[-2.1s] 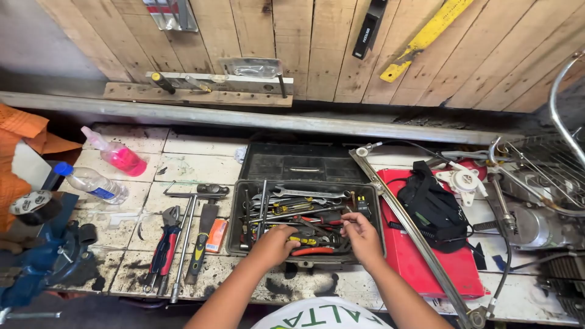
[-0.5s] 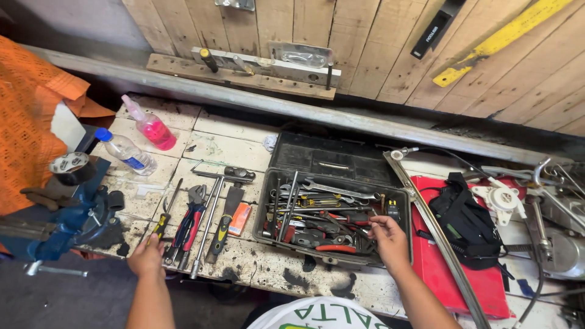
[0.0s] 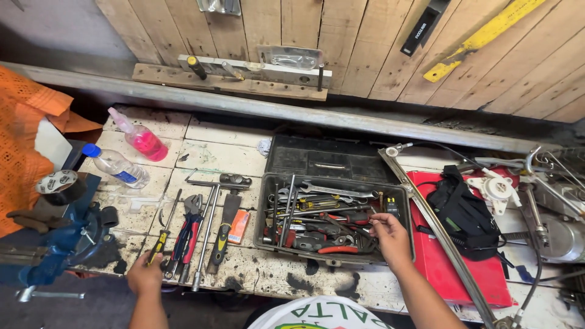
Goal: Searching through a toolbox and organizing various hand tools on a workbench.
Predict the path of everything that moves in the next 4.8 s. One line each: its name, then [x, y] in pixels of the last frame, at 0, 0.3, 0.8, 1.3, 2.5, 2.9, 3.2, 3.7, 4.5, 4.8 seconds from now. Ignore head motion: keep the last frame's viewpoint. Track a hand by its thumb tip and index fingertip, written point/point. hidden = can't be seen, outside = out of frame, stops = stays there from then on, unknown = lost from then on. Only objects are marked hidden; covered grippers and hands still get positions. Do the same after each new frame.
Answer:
steel socket extension bar: hidden hidden hidden [340, 222] [206, 214] stops
short red and black tool: [305, 243] [305, 243] [305, 243] [305, 243] [305, 243] [305, 243] [305, 243] [286, 238] [240, 223] [215, 229]
left hand: [162, 251]/[152, 251] [190, 220]/[181, 213] [324, 223]/[325, 209] [315, 218]/[318, 215] [207, 241]/[204, 240] [207, 247]/[207, 244] [206, 250]/[209, 244] [294, 243]/[292, 229] [254, 230]/[243, 217] [222, 233]/[220, 233]
right hand: [374, 221]/[371, 218] [372, 221]/[368, 217] [369, 225]/[365, 221] [360, 229]/[355, 224] [358, 227]/[351, 211] [356, 226]/[350, 215] [350, 228]/[347, 213] [331, 238]/[329, 220] [340, 236]/[336, 228] [341, 234]/[338, 227]

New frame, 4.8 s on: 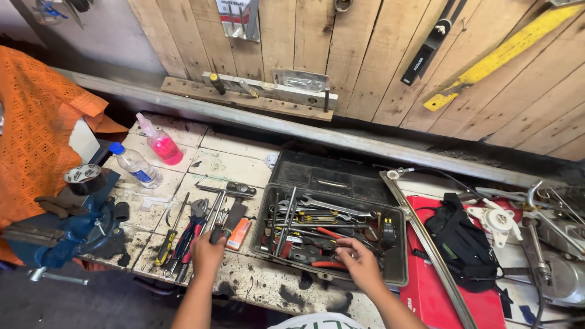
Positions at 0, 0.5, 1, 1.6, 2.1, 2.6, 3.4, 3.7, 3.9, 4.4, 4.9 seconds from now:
short red and black tool: [218, 234] [212, 237] [211, 238] [212, 237] [210, 243] [210, 243] [210, 243] [210, 243] [210, 243] [210, 243] hidden
red-handled pliers: [333, 253] [333, 253] [333, 253] [341, 254] [341, 256] [346, 247] [357, 229] [348, 236] [351, 236] [326, 231] [226, 214]
left hand: [224, 238]/[222, 238] [215, 241]/[204, 235] [211, 243]/[202, 235] [222, 237]/[213, 226] [254, 242]/[256, 228] [257, 242]/[258, 226] [331, 266]/[333, 260] [340, 236]/[342, 247] [336, 235]/[347, 238] [330, 227]/[332, 217] [214, 194]/[236, 203]
right hand: [338, 251]/[336, 244] [337, 252]/[334, 246] [337, 252]/[334, 247] [355, 261]/[347, 257] [343, 270]/[339, 264] [352, 254]/[345, 248] [362, 227]/[354, 215] [353, 236]/[345, 222] [360, 244]/[353, 230] [335, 256]/[331, 241] [352, 251]/[354, 236]

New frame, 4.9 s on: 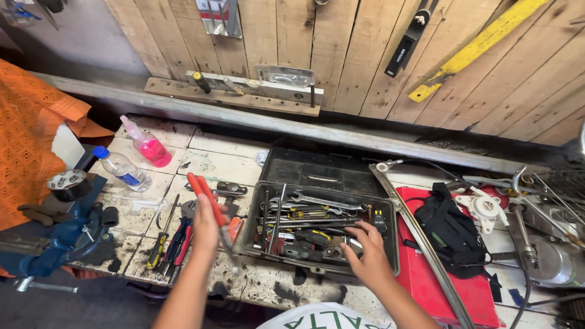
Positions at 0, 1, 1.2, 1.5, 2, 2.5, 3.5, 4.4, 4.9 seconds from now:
red-handled pliers: [214, 215] [208, 219] [209, 218] [209, 219] [204, 224] [200, 235] stops
silver combination wrench: [326, 202] [326, 202] [326, 202] [326, 202] [319, 200] [322, 204] [326, 231] [209, 215] [206, 219]
left hand: [202, 195]/[225, 203] [217, 217]/[198, 222] [218, 218]/[199, 221] [217, 222]/[200, 222] [213, 234]/[209, 225] [249, 222]/[245, 210] [329, 234]/[337, 230] [212, 235]/[201, 212] [202, 233]/[200, 225]
right hand: [343, 245]/[345, 230] [344, 252]/[345, 240] [344, 252]/[345, 240] [344, 246]/[346, 231] [343, 212]/[337, 204] [340, 216]/[339, 216] [331, 242]/[329, 235] [340, 247]/[336, 244] [339, 249]/[334, 246]

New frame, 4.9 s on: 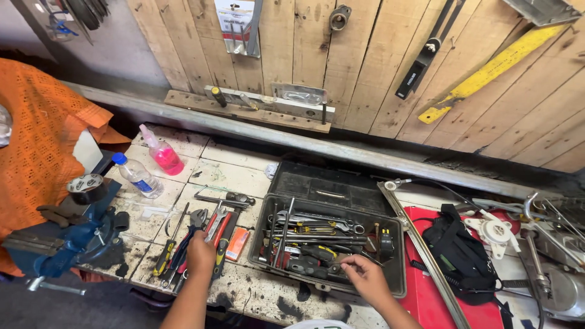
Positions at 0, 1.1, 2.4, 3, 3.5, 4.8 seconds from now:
silver combination wrench: [213, 228] [209, 241] [207, 253] stops
dark T-handle socket wrench: [317, 237] [317, 237] [321, 217] [305, 216] [223, 215] [212, 226]
left hand: [208, 242]/[206, 234] [209, 243]/[213, 234] [303, 266]/[307, 256] [301, 238]/[311, 240] [219, 233]/[227, 234] [204, 241]/[202, 238]
right hand: [343, 266]/[338, 263] [347, 256]/[342, 251] [340, 245]/[343, 244] [321, 263]/[317, 252] [335, 260]/[332, 254] [335, 264]/[331, 259]

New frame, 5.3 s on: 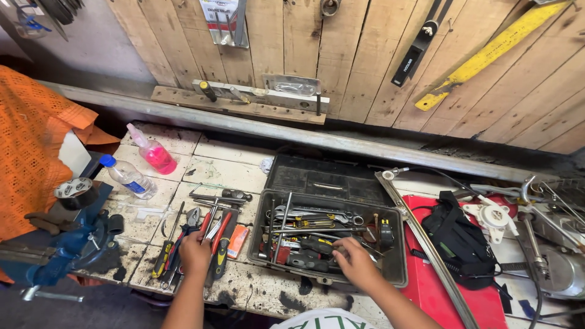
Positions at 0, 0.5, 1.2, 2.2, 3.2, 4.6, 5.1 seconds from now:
long steel T-handle socket wrench: [313, 230] [313, 230] [313, 232] [322, 196] [213, 208] [210, 222] [209, 224]
left hand: [206, 239]/[204, 232] [234, 253]/[234, 245] [249, 250]/[252, 242] [327, 236]/[323, 225] [208, 239]/[206, 231] [199, 243]/[200, 237] [201, 251]/[200, 237]
right hand: [334, 253]/[331, 246] [340, 235]/[340, 227] [349, 237]/[348, 231] [321, 252]/[322, 242] [341, 252]/[337, 237] stops

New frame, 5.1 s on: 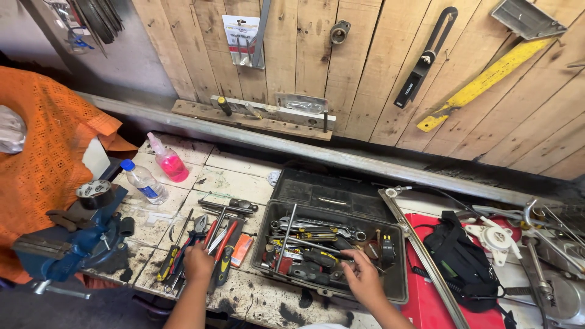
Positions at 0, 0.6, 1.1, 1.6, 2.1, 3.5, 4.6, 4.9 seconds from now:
shiny T-handle socket wrench: [308, 243] [308, 243] [308, 243] [312, 249] [305, 251] [313, 225] [244, 235] [216, 218]
left hand: [205, 257]/[205, 244] [254, 235]/[252, 222] [292, 236]/[296, 226] [283, 238]/[290, 225] [286, 238]/[294, 227] [296, 233]/[272, 219] [273, 215]/[278, 204] [233, 220]/[235, 210]
right hand: [343, 264]/[339, 253] [343, 264]/[339, 254] [338, 265]/[334, 258] [340, 252]/[338, 247] [329, 250]/[328, 246] [338, 235]/[337, 238] [338, 249]/[337, 236] [345, 252]/[345, 241]

